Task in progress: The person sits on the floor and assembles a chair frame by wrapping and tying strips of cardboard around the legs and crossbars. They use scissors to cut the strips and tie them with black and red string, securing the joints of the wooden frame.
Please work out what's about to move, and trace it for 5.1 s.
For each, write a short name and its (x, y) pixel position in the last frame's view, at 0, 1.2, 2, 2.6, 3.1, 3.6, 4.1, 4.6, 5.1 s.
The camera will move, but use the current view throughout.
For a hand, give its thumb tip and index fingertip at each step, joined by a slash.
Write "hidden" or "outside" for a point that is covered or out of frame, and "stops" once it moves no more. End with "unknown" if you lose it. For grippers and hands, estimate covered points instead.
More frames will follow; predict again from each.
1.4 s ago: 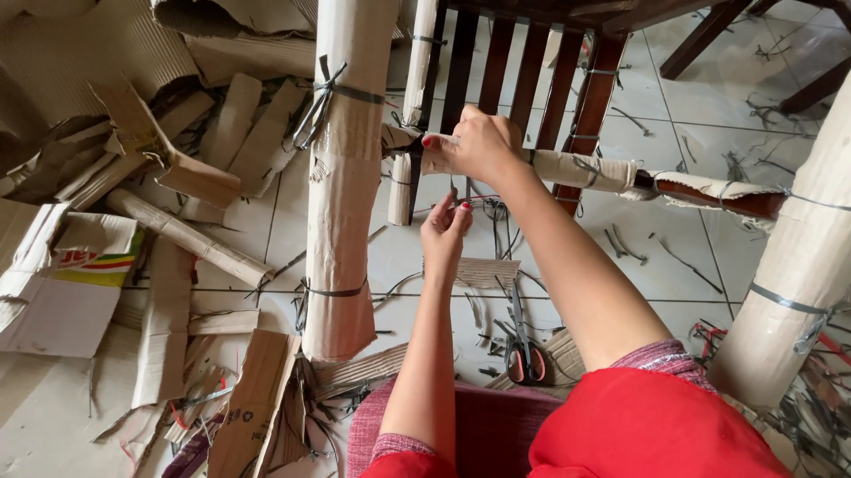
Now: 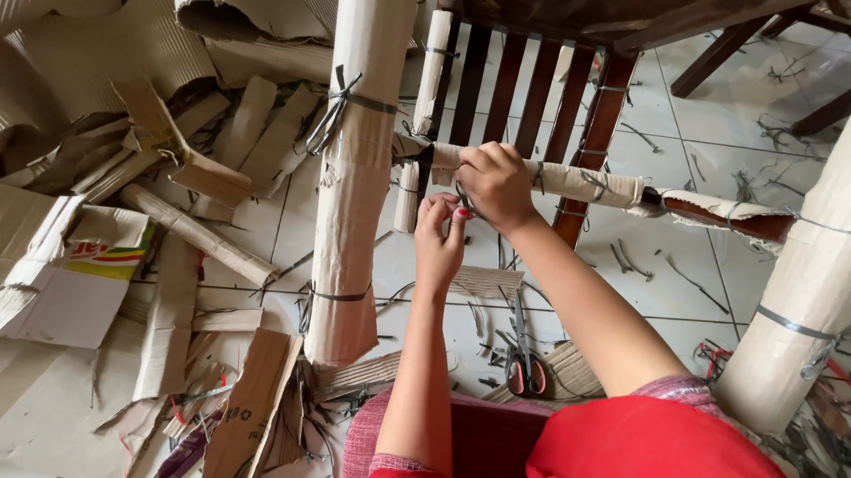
short black tie string: (461, 194) (478, 163) (472, 173) (468, 177) (475, 176) (474, 182) (482, 168) (482, 159) (474, 152)
left hand: (460, 207)/(465, 216) (468, 170)/(472, 152) (473, 186)/(430, 134) (460, 182)/(435, 153) (457, 194)/(468, 198) (471, 204)/(478, 212) (478, 171)/(480, 171) (478, 168)/(482, 152) (470, 153)/(470, 142)
right hand: (454, 164)/(464, 174) (481, 169)/(483, 170) (469, 165)/(470, 175) (479, 177)/(476, 180) (485, 152)/(482, 154) (478, 129)/(472, 127) (486, 163)/(483, 165) (487, 161)/(481, 158) (487, 160)/(490, 144)

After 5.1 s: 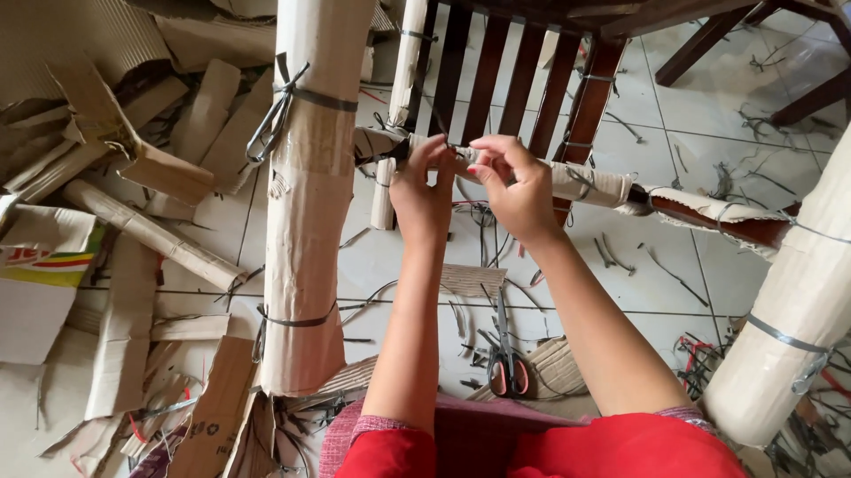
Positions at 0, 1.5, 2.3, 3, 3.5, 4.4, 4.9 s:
scissors with black and orange handles: (505, 353) (505, 353) (505, 353) (505, 353) (505, 353) (511, 344) (533, 315)
left hand: (448, 154)/(448, 143) (444, 170)/(414, 154) (443, 170)/(449, 166) (451, 189)/(452, 186) (472, 271)/(459, 254) (476, 302)/(468, 281) (465, 182)/(443, 176)
right hand: (466, 163)/(468, 146) (452, 156)/(449, 162) (457, 160)/(453, 158) (461, 139)/(459, 139) (518, 301)/(518, 292) (513, 371)/(520, 382) (559, 355)/(513, 353)

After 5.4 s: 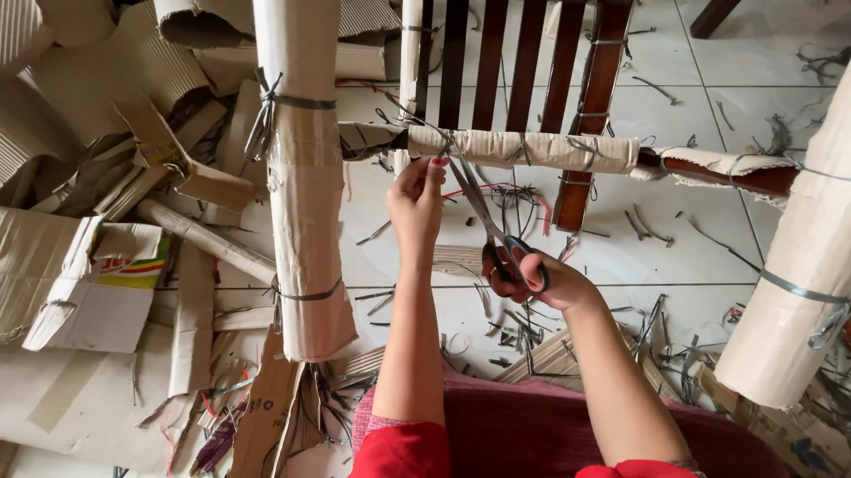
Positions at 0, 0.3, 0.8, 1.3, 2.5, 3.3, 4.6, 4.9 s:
dark wooden chair wrapped in cardboard: (516, 133) (516, 133) (516, 133) (516, 133) (516, 133) outside (551, 159) (549, 110)
scissors with black and orange handles: (495, 232) (479, 208) (484, 207) (468, 185) (556, 327) (562, 345) stops
left hand: (434, 161)/(441, 159) (438, 160)/(445, 161) (431, 169)/(439, 168) (422, 167)/(424, 159) (518, 355)/(518, 350) (388, 206)/(309, 185) (351, 360)/(301, 356) (362, 328)/(322, 325)
right hand: (531, 254)/(485, 270) (519, 217)/(476, 248) (542, 203)/(475, 245) (511, 176)/(465, 210) (562, 350)/(565, 345) (814, 185)/outside (729, 399)/(806, 412) (675, 357)/(743, 368)

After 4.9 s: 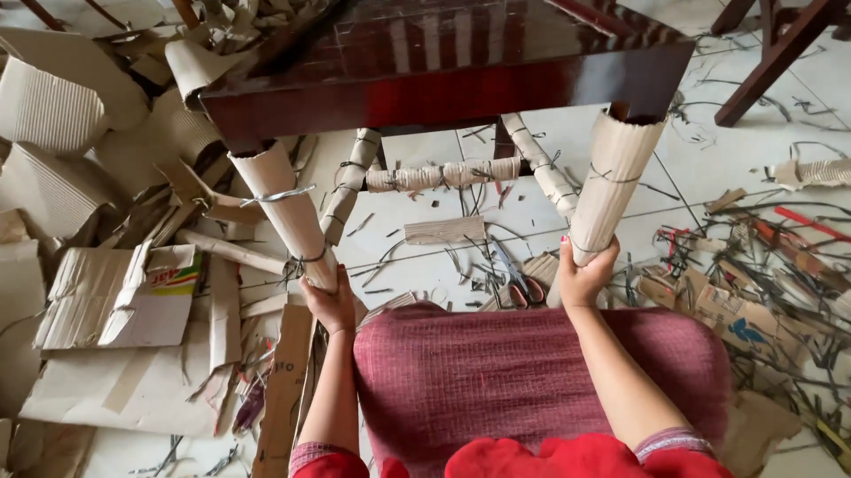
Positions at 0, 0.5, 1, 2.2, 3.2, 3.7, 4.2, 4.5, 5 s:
dark wooden chair wrapped in cardboard: (445, 93) (429, 81) (427, 89) (428, 93) (414, 96) (348, 164) stops
scissors with black and orange handles: (517, 279) (517, 279) (517, 279) (517, 279) (517, 279) (517, 279) (509, 267) (505, 248) (487, 238)
curved black string: hidden (417, 245) (417, 245) (417, 245) (417, 245) (417, 245) (417, 245) (426, 242) (436, 256)
left hand: (342, 269)/(312, 270) (335, 199)/(306, 198) (333, 170)/(306, 168) (352, 204)/(327, 209) (348, 175)/(324, 174) (429, 222)/(395, 188) (439, 255)/(433, 235) (435, 246)/(428, 228) (432, 263)/(433, 256)
right hand: (565, 238)/(607, 231) (541, 165)/(577, 155) (529, 133)/(559, 122) (524, 169)/(564, 163) (513, 143)/(548, 133) (508, 234)/(513, 217) (513, 295)/(528, 298) (516, 277)/(530, 280) (455, 260)/(457, 261)

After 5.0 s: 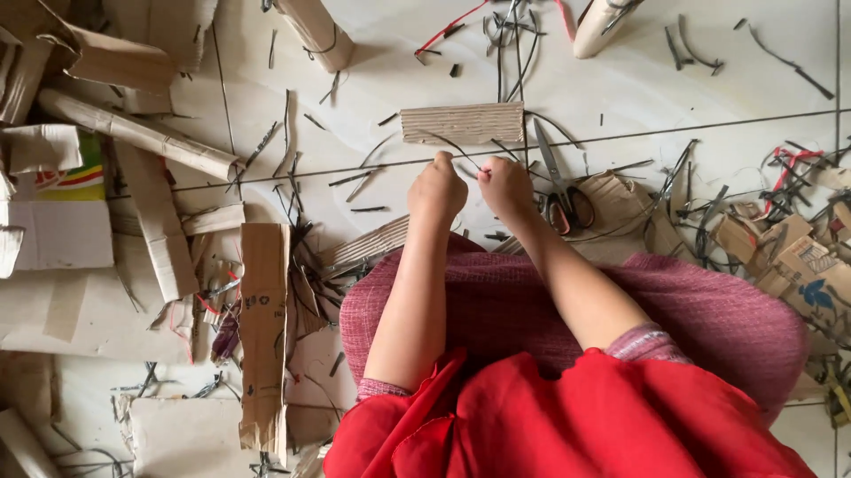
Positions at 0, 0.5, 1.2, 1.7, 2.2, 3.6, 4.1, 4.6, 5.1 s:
red string: (459, 21) (459, 21) outside (491, 45) (478, 95) (457, 82) (468, 102) (513, 108) (521, 136)
curved black string: (449, 146) (463, 133) (439, 94) (438, 74) (456, 93) (429, 77) (456, 76) (567, 126) (563, 117)
flat black string: (555, 126) (555, 126) (555, 126) (555, 126) (536, 118) (573, 119) (688, 134) (584, 158) (550, 163)
left hand: (449, 180)/(449, 163) (479, 148)/(490, 155) (446, 125)/(453, 127) (450, 113)/(454, 102) (461, 120)/(471, 131) (444, 103)/(462, 118) (453, 106)/(470, 121) (537, 122)/(546, 132) (563, 160)/(553, 160)
right hand: (482, 174)/(484, 174) (494, 204)/(490, 207) (440, 57)/(426, 42) (490, 94)/(487, 87) (523, 121)/(527, 109) (561, 124)/(565, 122) (686, 131)/(680, 130) (589, 147)/(591, 147) (572, 143)/(580, 133)

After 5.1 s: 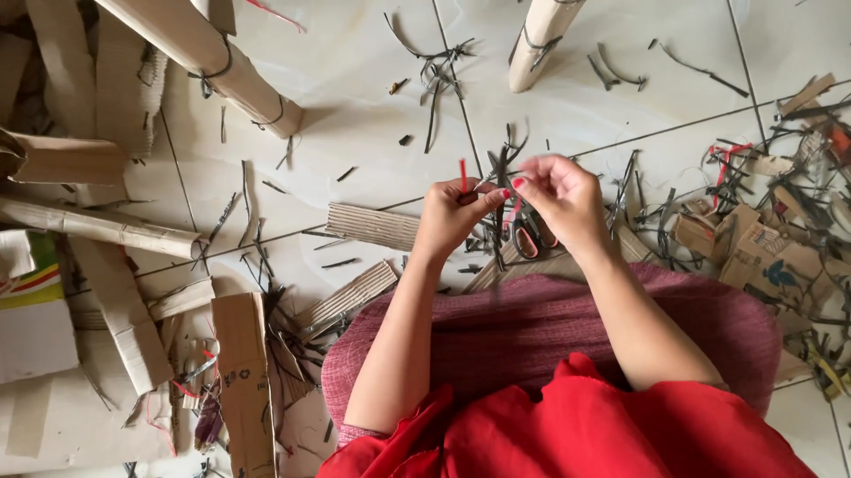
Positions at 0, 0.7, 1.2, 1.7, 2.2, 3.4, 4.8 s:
red string: (464, 183) (349, 130) (349, 130) (349, 130) (349, 130) (349, 130) (326, 182)
curved black string: (479, 186) (337, 99) (337, 99) (337, 99) (337, 99) (337, 99) (308, 182)
flat black string: (501, 197) (502, 161) (468, 185) (490, 179) (493, 192) (491, 199) (402, 158)
left hand: (509, 197)/(500, 197) (429, 184)/(372, 141) (471, 173)/(476, 175) (472, 194)/(473, 186) (485, 179)/(488, 169) (486, 183)/(481, 178) (416, 159)/(402, 142)
right hand: (514, 181)/(520, 169) (498, 164)/(501, 162) (474, 192)/(474, 196) (480, 194)/(478, 200) (500, 178)/(506, 180) (483, 190)/(488, 183) (384, 158)/(386, 154)

